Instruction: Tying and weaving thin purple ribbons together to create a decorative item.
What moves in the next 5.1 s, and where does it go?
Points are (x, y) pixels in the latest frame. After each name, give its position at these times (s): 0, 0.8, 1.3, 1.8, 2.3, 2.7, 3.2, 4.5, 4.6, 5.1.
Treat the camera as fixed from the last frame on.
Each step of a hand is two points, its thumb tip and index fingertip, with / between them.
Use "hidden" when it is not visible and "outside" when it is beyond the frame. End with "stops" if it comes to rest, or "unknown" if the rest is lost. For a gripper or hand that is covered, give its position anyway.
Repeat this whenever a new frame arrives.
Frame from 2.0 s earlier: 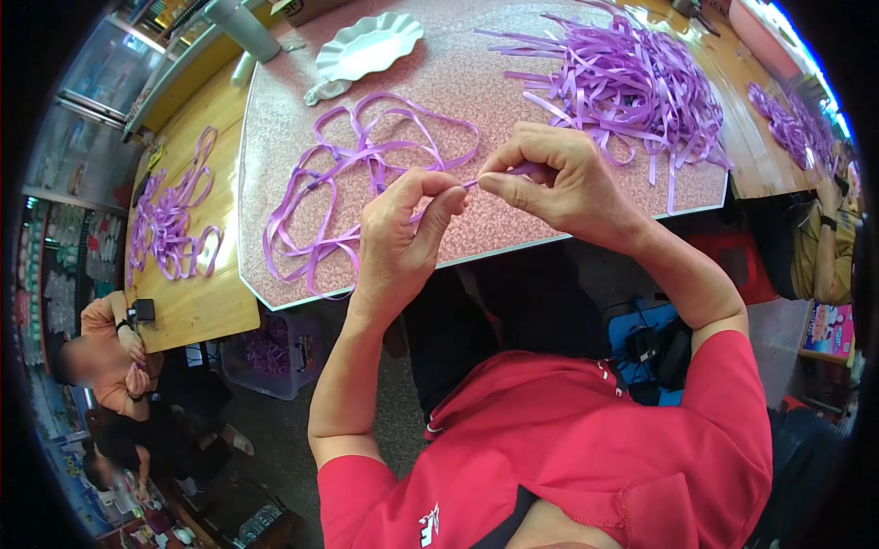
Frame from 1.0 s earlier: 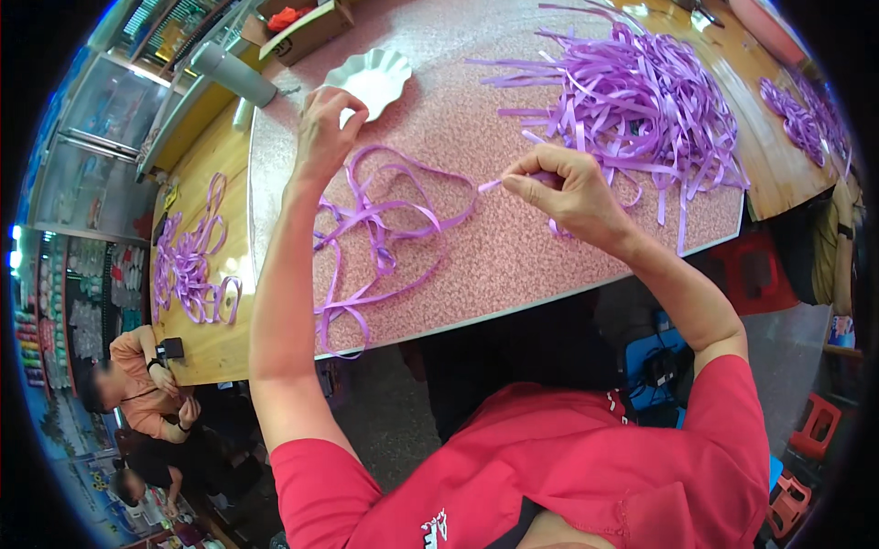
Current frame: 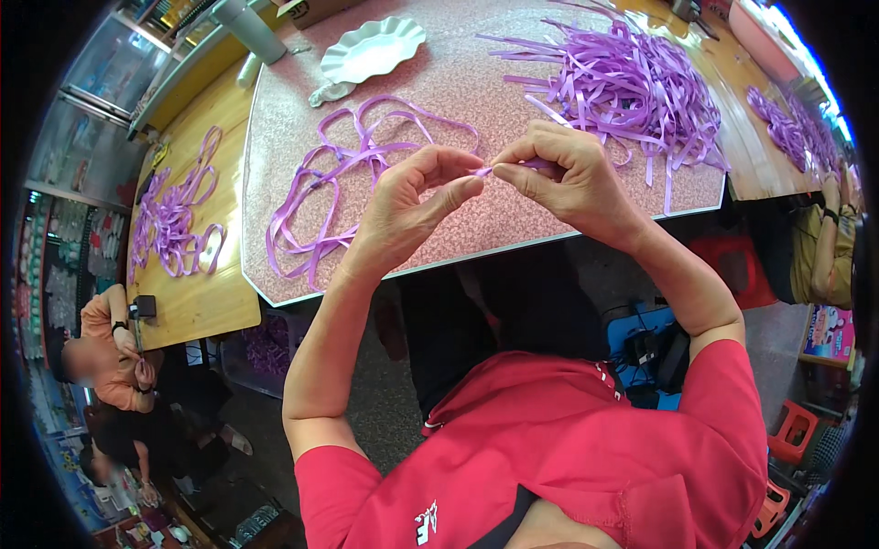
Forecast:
thin purple ribbon: (485, 172) (452, 167) (447, 174) (455, 189) (451, 186) (447, 185) (452, 200) (467, 176) (467, 181) (455, 192)
left hand: (480, 183)/(481, 168) (410, 191)/(413, 180) (444, 201)/(441, 198) (450, 219)/(454, 211) (457, 213)/(448, 209) (432, 200)/(426, 193) (438, 194)/(445, 189) (454, 188)/(447, 175) (452, 194)/(454, 184) (453, 196)/(439, 192)
right hand: (505, 172)/(504, 166) (473, 174)/(473, 166) (463, 180)/(458, 187) (464, 191)/(457, 202) (454, 186)/(447, 199) (454, 185)/(445, 182) (469, 202)/(458, 191) (480, 177)/(475, 192) (477, 180)/(473, 194) (472, 198)/(465, 188)

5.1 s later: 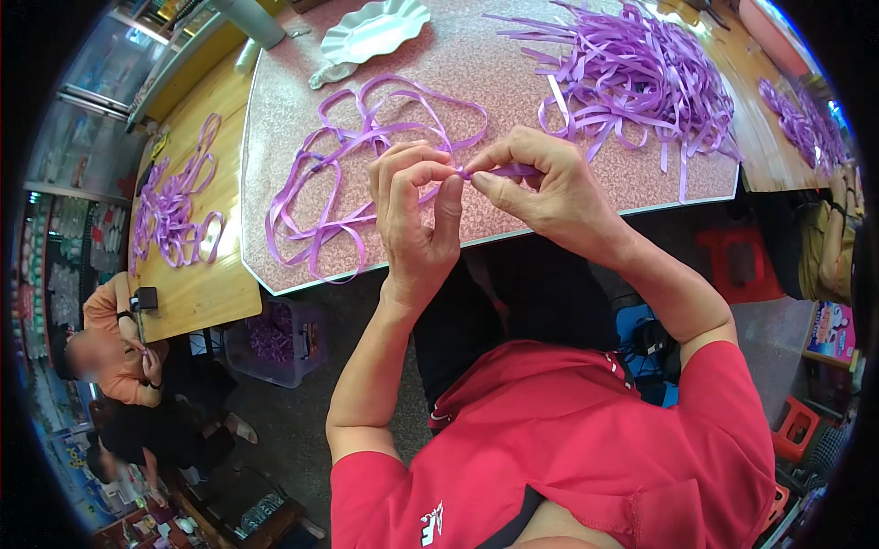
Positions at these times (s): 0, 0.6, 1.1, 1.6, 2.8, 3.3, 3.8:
thin purple ribbon: (464, 173) (487, 183) (493, 185) (533, 189) (539, 210) (539, 206) (505, 195)
left hand: (462, 177)/(448, 172) (480, 188)/(473, 182) (485, 190)/(483, 186) (499, 191)/(496, 188) (497, 205)/(505, 215) (503, 217)/(503, 217) (436, 197)/(441, 178)
right hand: (483, 179)/(475, 168) (498, 191)/(496, 189) (506, 187)/(499, 175) (520, 196)/(517, 191) (521, 221)/(511, 207) (523, 215)/(523, 205) (532, 201)/(536, 196)

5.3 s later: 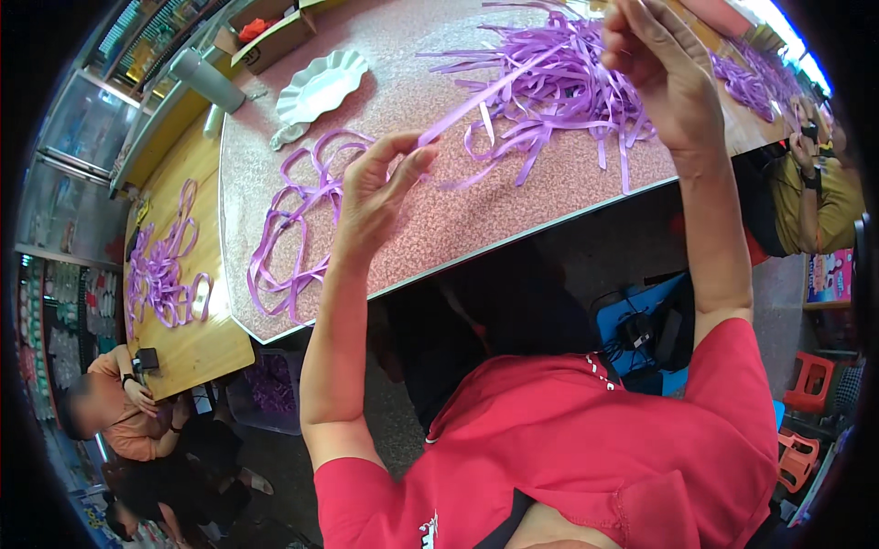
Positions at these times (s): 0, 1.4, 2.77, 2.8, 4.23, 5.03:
thin purple ribbon: (481, 99) (396, 254) (391, 255) (391, 253) (389, 228) (395, 236)
left hand: (431, 156)/(433, 143) (371, 257)/(384, 270) (388, 266)/(386, 262) (386, 265)/(385, 262) (400, 246)/(392, 249) (388, 252)/(378, 242)
right hand: (655, 14)/outside (403, 237)/(387, 211) (407, 250)/(406, 243) (406, 250)/(405, 242) (393, 231)/(397, 241) (402, 235)/(395, 231)

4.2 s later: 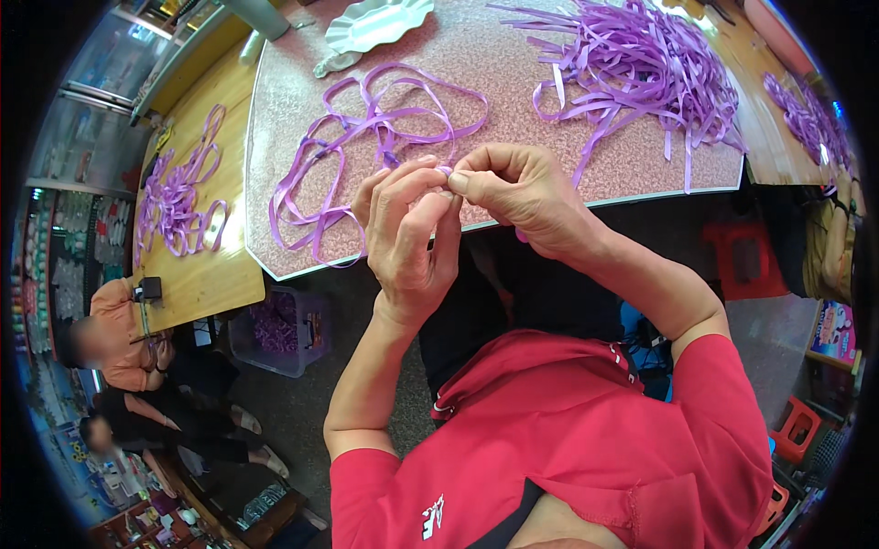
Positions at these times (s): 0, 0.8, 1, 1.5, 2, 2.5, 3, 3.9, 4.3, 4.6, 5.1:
thin purple ribbon: (446, 172) (452, 181) (448, 193) (450, 179) (449, 170) (453, 171) (456, 171) (466, 174) (445, 177) (446, 187) (467, 178)
left hand: (453, 193)/(448, 194) (441, 197)/(432, 184) (421, 182)/(432, 176) (451, 198)/(444, 167) (437, 184)/(436, 169) (433, 189)/(445, 176) (444, 193)/(453, 185) (425, 195)/(431, 187) (446, 193)/(436, 186) (418, 176)/(436, 185) (451, 185)/(450, 191)
right hand: (451, 174)/(452, 188) (459, 181)/(451, 176) (464, 192)/(454, 180) (466, 182)/(455, 168) (464, 179)/(463, 169) (461, 165)/(458, 170) (474, 166)/(463, 169) (486, 181)/(473, 162) (467, 185)/(444, 176) (463, 188)/(459, 178) (474, 190)/(461, 178)

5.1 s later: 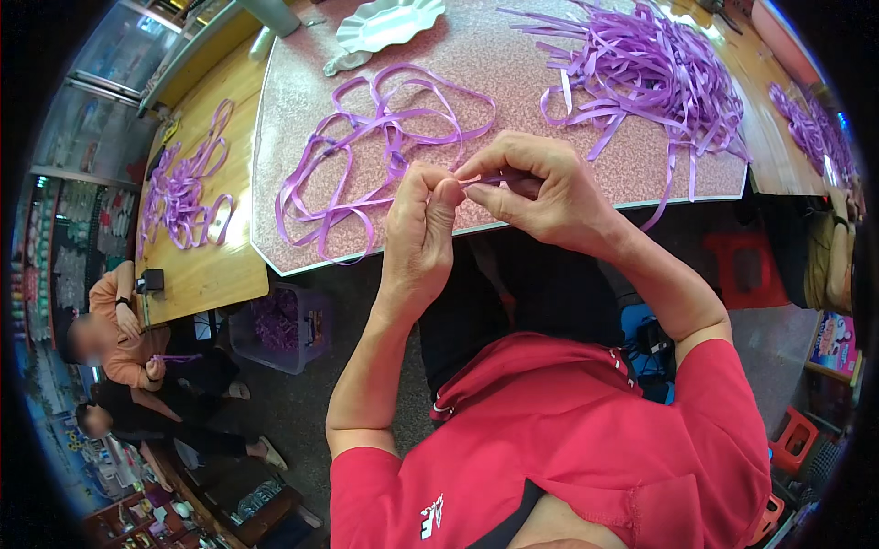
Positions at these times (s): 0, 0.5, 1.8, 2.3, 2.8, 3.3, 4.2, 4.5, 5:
thin purple ribbon: (474, 180) (451, 193) (530, 240) (456, 168) (449, 187) (445, 180) (462, 168) (458, 176) (462, 178)
left hand: (457, 187)/(456, 193) (446, 214)/(434, 207) (466, 200)/(465, 191) (448, 192)/(442, 182) (438, 182)/(435, 170) (447, 194)/(427, 169) (448, 180)/(453, 171) (454, 185)/(444, 178) (459, 194)/(448, 174)
right hand: (480, 192)/(467, 179) (468, 172)/(460, 162) (466, 167)/(469, 187) (466, 163)/(456, 167) (463, 192)/(461, 179) (465, 192)/(457, 177) (473, 161)/(466, 178) (468, 175)/(462, 173) (470, 174)/(466, 177)

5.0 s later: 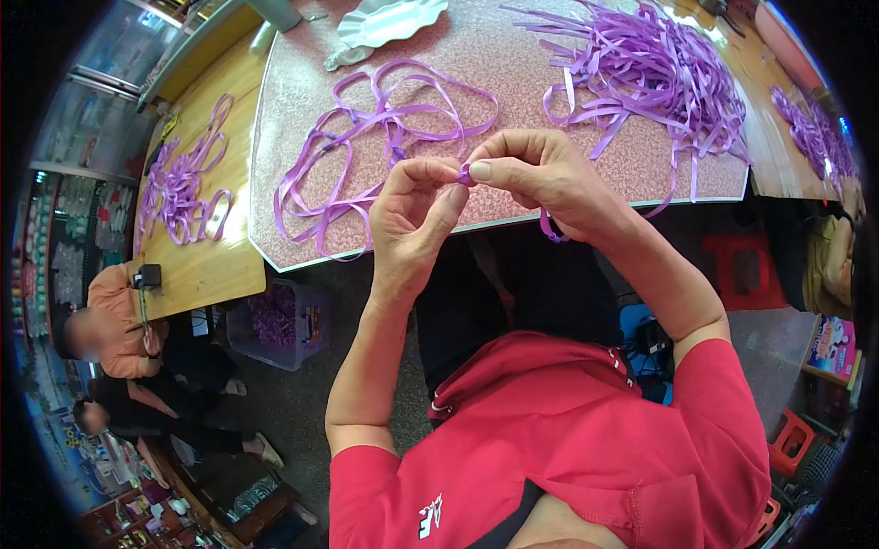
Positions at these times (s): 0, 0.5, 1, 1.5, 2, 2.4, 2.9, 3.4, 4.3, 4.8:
thin purple ribbon: (466, 174) (494, 170) (476, 182) (522, 177) (484, 189) (490, 206) (483, 199) (445, 216) (562, 174) (552, 167)
left hand: (462, 190)/(451, 170) (461, 184)/(455, 173) (465, 191)/(462, 177) (479, 194)/(473, 184) (474, 197)/(465, 186) (482, 207)/(483, 188) (476, 209)/(469, 192) (402, 207)/(405, 229) (530, 201)/(527, 166) (546, 204)/(549, 183)
right hand: (473, 171)/(469, 173) (474, 180)/(472, 172) (491, 183)/(482, 175) (494, 188)/(493, 179) (497, 192)/(494, 188) (500, 195)/(502, 192) (502, 194)/(510, 195) (496, 227)/(481, 223) (602, 165)/(588, 166) (571, 132)/(553, 130)

